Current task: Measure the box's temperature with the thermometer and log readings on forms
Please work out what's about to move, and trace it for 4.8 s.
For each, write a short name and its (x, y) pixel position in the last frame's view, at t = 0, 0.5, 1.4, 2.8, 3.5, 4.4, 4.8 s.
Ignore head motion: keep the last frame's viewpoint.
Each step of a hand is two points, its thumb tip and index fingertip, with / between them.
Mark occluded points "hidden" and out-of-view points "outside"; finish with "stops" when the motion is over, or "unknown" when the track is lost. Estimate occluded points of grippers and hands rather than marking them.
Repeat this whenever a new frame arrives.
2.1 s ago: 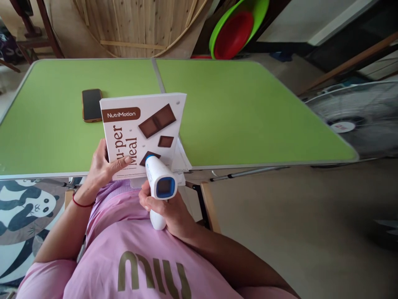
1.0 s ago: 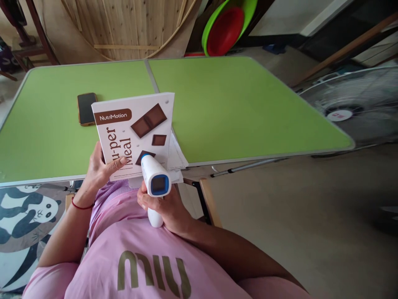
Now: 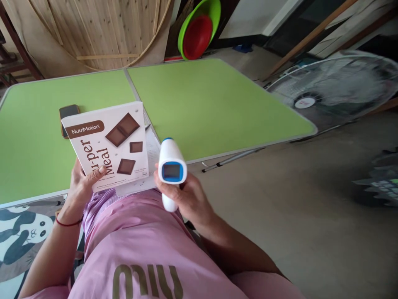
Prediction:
white NutriMotion meal box: (109, 145) (96, 88) (113, 102) stops
white and blue infrared thermometer: (171, 170) (168, 130) (175, 134) stops
black pen: hidden (138, 142) (137, 146) (140, 127) stops
left hand: (106, 167)/(99, 151) (101, 114)/(91, 93) (117, 149)/(119, 146) (123, 155)/(119, 151) stops
right hand: (158, 180)/(159, 174) (167, 139)/(169, 129) (146, 135)/(145, 142) (123, 136)/(126, 137) stops

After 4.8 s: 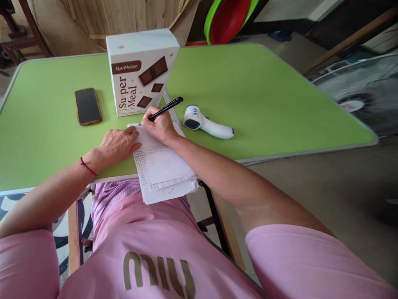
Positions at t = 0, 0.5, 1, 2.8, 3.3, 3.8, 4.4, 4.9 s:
white NutriMotion meal box: (140, 74) (140, 74) (140, 74) (140, 74) (140, 74) (135, 66) (156, 137) (156, 139)
white and blue infrared thermometer: (205, 124) (205, 124) (205, 124) (205, 124) (198, 120) (242, 119) (186, 207) (183, 203)
black pen: (161, 111) (164, 110) (164, 110) (151, 142) (147, 141) stops
left hand: (139, 143)/(134, 137) (138, 143)/(134, 137) (139, 143)/(135, 137) (116, 121)/(114, 109) (134, 107)/(121, 85) (122, 110)/(119, 101) (139, 165)/(123, 150) (141, 164)/(127, 148)
right hand: (142, 121)/(147, 122) (144, 120)/(148, 121) (144, 120)/(149, 121) (166, 135)/(161, 142) (190, 131)/(196, 116) (225, 133)/(200, 128) (164, 231)/(174, 224) (160, 223)/(163, 221)

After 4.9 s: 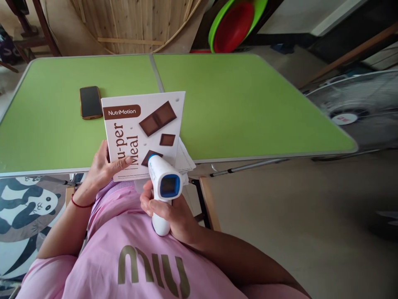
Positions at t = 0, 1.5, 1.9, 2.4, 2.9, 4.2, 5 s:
white NutriMotion meal box: (144, 135) (139, 135) (138, 133) (132, 70) hidden (144, 82) (144, 82)
white and blue infrared thermometer: (164, 188) (184, 175) (209, 157) (184, 124) (176, 123) (183, 127) (183, 127)
black pen: (144, 140) (144, 140) (144, 140) (144, 140) (144, 140) (158, 116) (157, 118)
left hand: (135, 157)/(124, 144) (133, 157)/(123, 142) (132, 156)/(123, 141) (130, 99)/(125, 82) unknown
right hand: (145, 202)/(149, 204) (160, 189)/(163, 185) (185, 167)/(186, 163) (178, 136)/(183, 130) (172, 135)/(178, 130) (139, 121)/(142, 122) (139, 123)/(141, 125)

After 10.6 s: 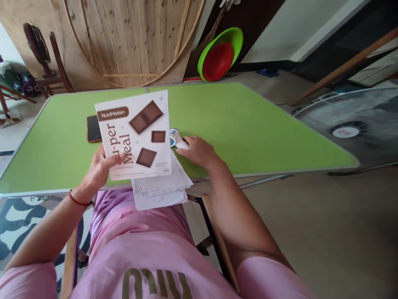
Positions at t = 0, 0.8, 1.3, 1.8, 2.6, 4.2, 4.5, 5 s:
white NutriMotion meal box: (136, 135) (141, 156) (143, 155) (142, 155) (141, 153) hidden (139, 113) (139, 113)
white and blue infrared thermometer: (179, 140) (158, 205) (157, 202) (157, 202) hidden (179, 142) stops
black pen: hidden hidden hidden hidden hidden (145, 158) (153, 138) (158, 135)
left hand: (128, 156)/(126, 144) (134, 173)/(127, 162) (136, 175)/(129, 161) (135, 176)/(128, 162) (133, 174)/(125, 161) unknown
right hand: (176, 148)/(180, 146) (142, 218)/(150, 216) (141, 219)/(150, 223) (141, 219)/(149, 221) unknown

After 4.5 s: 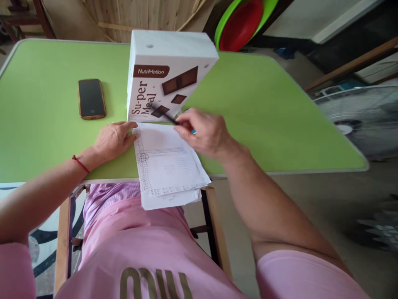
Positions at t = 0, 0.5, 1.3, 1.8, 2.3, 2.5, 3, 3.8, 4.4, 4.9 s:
left hand: (135, 137)/(135, 130) (145, 147)/(137, 135) stops
right hand: (172, 129)/(174, 131) (149, 122)/(153, 124) (149, 123)/(152, 128) (147, 123)/(150, 125) (148, 122)/(153, 125) (148, 122)/(153, 124) (150, 121)/(154, 124) (149, 122)/(154, 124) (149, 122)/(154, 124) (152, 118)/(156, 123)

